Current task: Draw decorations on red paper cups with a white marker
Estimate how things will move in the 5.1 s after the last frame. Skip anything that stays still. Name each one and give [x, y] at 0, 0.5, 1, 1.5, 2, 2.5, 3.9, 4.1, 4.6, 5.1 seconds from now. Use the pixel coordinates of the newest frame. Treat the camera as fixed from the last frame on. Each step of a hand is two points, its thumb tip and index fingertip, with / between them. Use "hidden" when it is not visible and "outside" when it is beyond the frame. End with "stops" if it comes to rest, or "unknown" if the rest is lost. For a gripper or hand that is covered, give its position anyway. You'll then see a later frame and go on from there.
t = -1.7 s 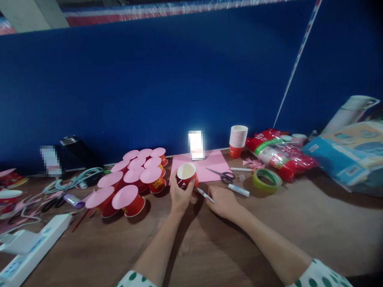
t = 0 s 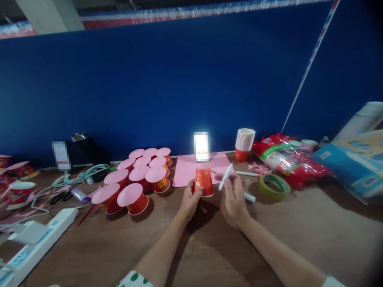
red paper cup: [204, 182] [201, 183] [197, 183] [196, 181] [197, 181] [195, 181] [197, 181] [198, 182] stops
white marker: [226, 177] [220, 181] [216, 185] [214, 185] [214, 183] [212, 185] [220, 190] [223, 189] [217, 194] [217, 193]
left hand: [203, 187]/[201, 179] [196, 181]/[198, 177] [190, 178]/[202, 179] [189, 179]/[197, 177] [192, 179]/[195, 177] [188, 177]/[198, 180] [189, 177]/[196, 177] stops
right hand: [226, 179]/[223, 176] [220, 183]/[220, 178] [216, 189]/[212, 184] [214, 192]/[211, 181] [212, 190]/[212, 179] [215, 190]/[210, 180] [216, 191]/[213, 184] [221, 191]/[216, 184] [214, 195]/[209, 193] [214, 195]/[209, 193]

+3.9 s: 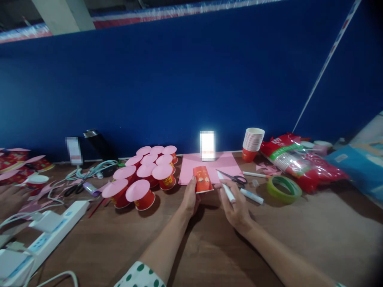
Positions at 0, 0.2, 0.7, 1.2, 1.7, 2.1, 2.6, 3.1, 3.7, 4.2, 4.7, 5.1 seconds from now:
right hand: [223, 190]/[220, 183] [228, 190]/[223, 184] [222, 195]/[217, 192] stops

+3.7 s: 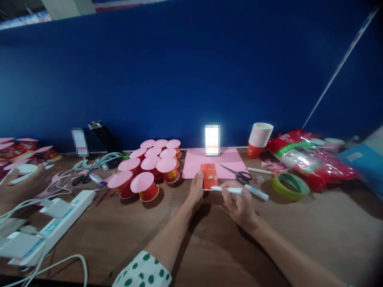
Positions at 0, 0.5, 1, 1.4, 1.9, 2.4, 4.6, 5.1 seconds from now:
right hand: [225, 190]/[221, 191] [227, 188]/[223, 189] [226, 188]/[221, 187] [225, 188]/[221, 188] [227, 186]/[222, 187] [229, 184]/[224, 184] unknown

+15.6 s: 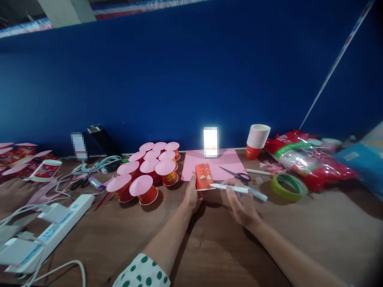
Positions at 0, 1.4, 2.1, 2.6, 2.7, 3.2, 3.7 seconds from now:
right hand: [227, 186]/[223, 188] [225, 189]/[223, 186] stops

